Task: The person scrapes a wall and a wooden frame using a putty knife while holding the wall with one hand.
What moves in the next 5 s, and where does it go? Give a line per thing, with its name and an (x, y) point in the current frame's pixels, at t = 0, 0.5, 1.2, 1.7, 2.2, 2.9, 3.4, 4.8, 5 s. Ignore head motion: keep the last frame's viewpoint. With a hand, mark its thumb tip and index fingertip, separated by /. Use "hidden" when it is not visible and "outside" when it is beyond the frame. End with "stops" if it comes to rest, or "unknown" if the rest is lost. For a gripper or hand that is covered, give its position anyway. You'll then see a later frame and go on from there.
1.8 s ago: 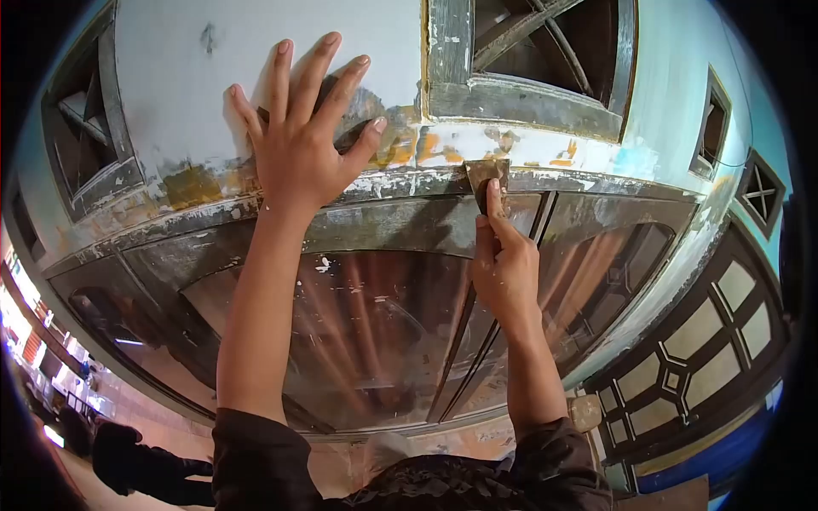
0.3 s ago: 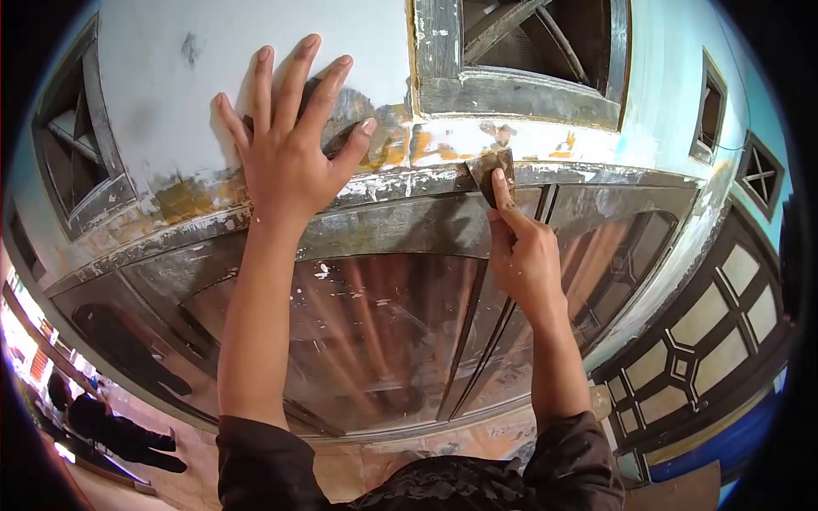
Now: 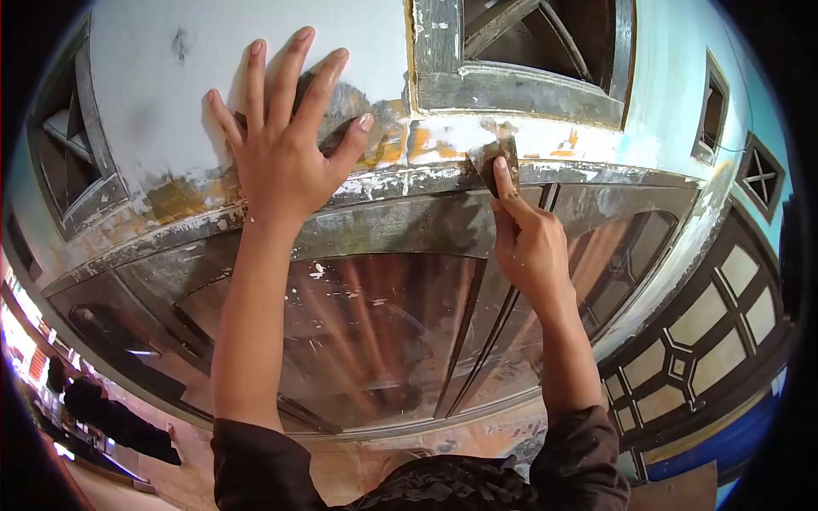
metal putty knife with dark handle: (497, 170) (503, 162) (512, 162) (511, 161) (514, 161) (514, 158) (514, 160) (513, 153) (514, 150)
right hand: (500, 210)/(495, 162) (509, 201)/(500, 154) (524, 198)/(509, 154) (513, 195)/(509, 150) (513, 195)/(515, 152) (513, 189)/(514, 148) (511, 193)/(514, 152) (507, 184)/(513, 149) (508, 181)/(516, 145)

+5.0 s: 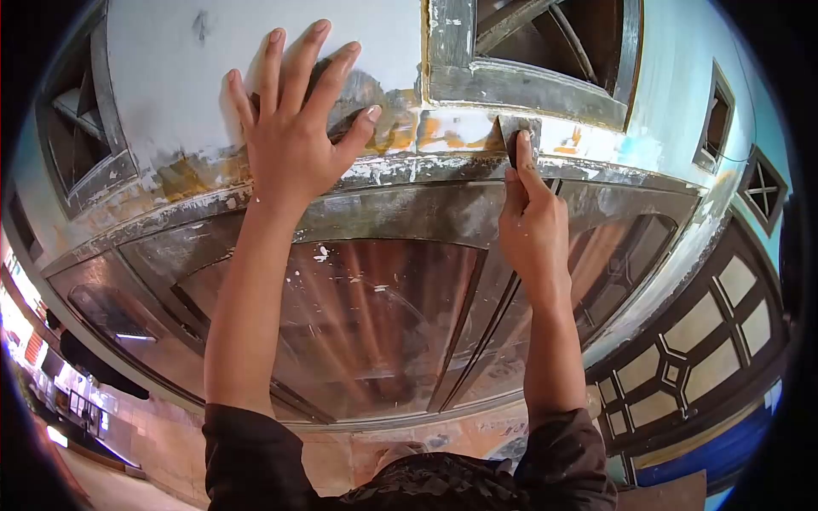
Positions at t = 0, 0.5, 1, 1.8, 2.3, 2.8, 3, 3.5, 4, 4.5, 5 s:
metal putty knife with dark handle: (519, 144) (519, 141) (517, 151) (520, 144) (521, 144) (521, 143) (523, 144) (528, 143) (535, 146) (537, 152) (536, 153)
small dark piece of sandpaper: (344, 125) (343, 127) (343, 127) (340, 130) (318, 121) (318, 121) stops
left hand: (368, 107)/(361, 54) (369, 107)/(362, 54) (371, 108)/(360, 54) (367, 111)/(360, 55) (344, 102)/(340, 53) (343, 102)/(339, 55) stops
right hand: (512, 174)/(521, 140) (511, 167)/(521, 135) (509, 178)/(518, 146) (511, 174)/(520, 143) (514, 174)/(522, 138) (516, 173)/(522, 139) (515, 175)/(519, 145) (520, 176)/(524, 142) (529, 171)/(537, 140) (530, 180)/(537, 145) (528, 182)/(535, 149)

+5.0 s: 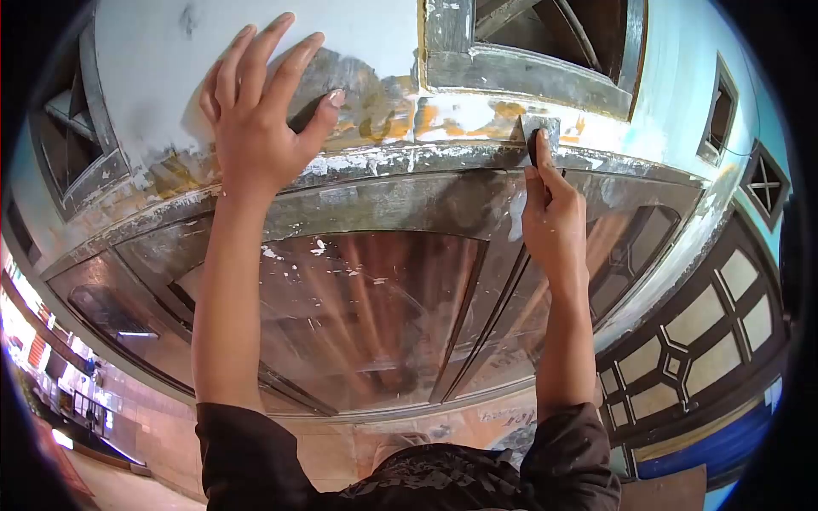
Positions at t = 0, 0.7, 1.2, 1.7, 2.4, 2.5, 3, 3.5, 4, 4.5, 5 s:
right hand: (530, 171)/(537, 138) (534, 169)/(538, 136) (530, 164)/(541, 126) (533, 162)/(539, 128) (535, 166)/(543, 128) (534, 169)/(538, 137) (541, 162)/(544, 128) stops

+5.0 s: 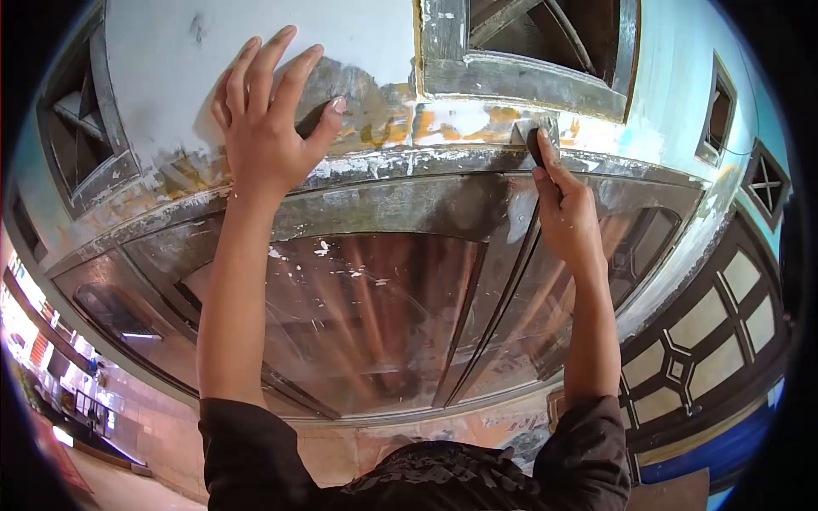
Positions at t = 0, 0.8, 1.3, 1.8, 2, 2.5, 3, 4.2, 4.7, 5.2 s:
metal putty knife with dark handle: (538, 142) (537, 130) (537, 123) (534, 142) (534, 137) (535, 127) (530, 126) (523, 136) stops
right hand: (537, 168)/(537, 132) (534, 156)/(535, 122) (532, 151)/(539, 113) (527, 165)/(536, 131) (527, 165)/(534, 133) (527, 166)/(532, 137) (523, 156)/(531, 127) (517, 171)/(522, 138) stops

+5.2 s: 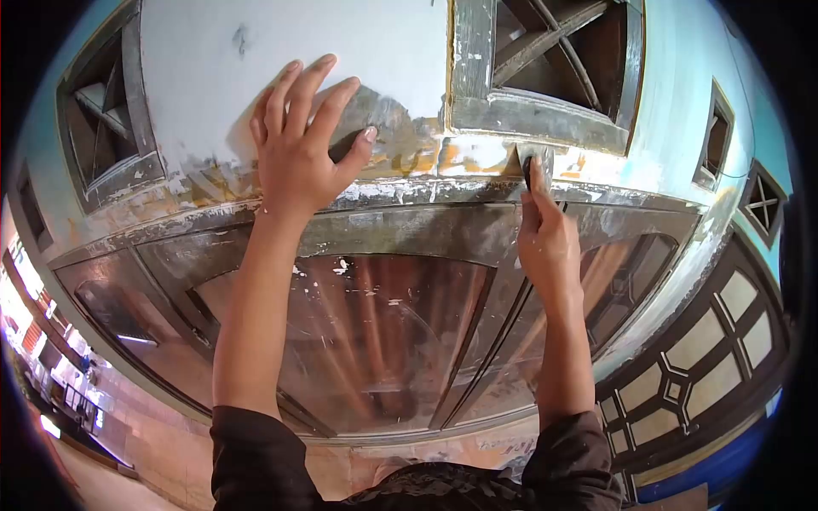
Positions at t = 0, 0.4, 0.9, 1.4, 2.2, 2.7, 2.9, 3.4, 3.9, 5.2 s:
metal putty knife with dark handle: (533, 169) (532, 169) (532, 163) (529, 166) (522, 184) (523, 171) (522, 171) (520, 169) (517, 164) (516, 187)
small dark piece of sandpaper: (344, 146) (343, 145) (342, 146) (342, 147) (286, 134) stops
left hand: (364, 128)/(357, 84) (362, 127)/(355, 86) (363, 126)/(356, 87) (360, 129)/(353, 88) (299, 116)/(294, 69) stops
right hand: (527, 197)/(532, 165) (527, 194)/(530, 163) (527, 194)/(530, 160) (522, 197)/(528, 163) (516, 208)/(522, 172) (514, 202)/(522, 168) (514, 201)/(521, 168) (512, 200)/(519, 178) (510, 194)/(519, 161) (508, 212)/(517, 176)

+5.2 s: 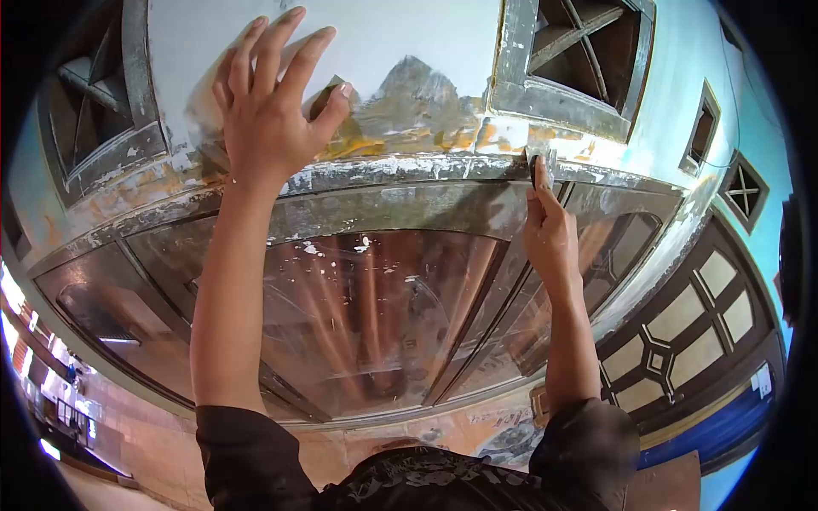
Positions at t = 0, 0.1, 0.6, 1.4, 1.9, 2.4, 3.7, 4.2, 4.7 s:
metal putty knife with dark handle: (538, 167) (539, 159) (538, 158) (536, 171) (536, 161) (536, 155) (534, 170) (533, 151) (532, 151)
right hand: (530, 190)/(538, 157) (531, 186)/(537, 153) (529, 187)/(535, 158) (530, 199)/(535, 164) (529, 191)/(537, 154) (530, 185)/(535, 156) (527, 196)/(531, 167) (527, 177)/(531, 148) (526, 181)/(530, 142)

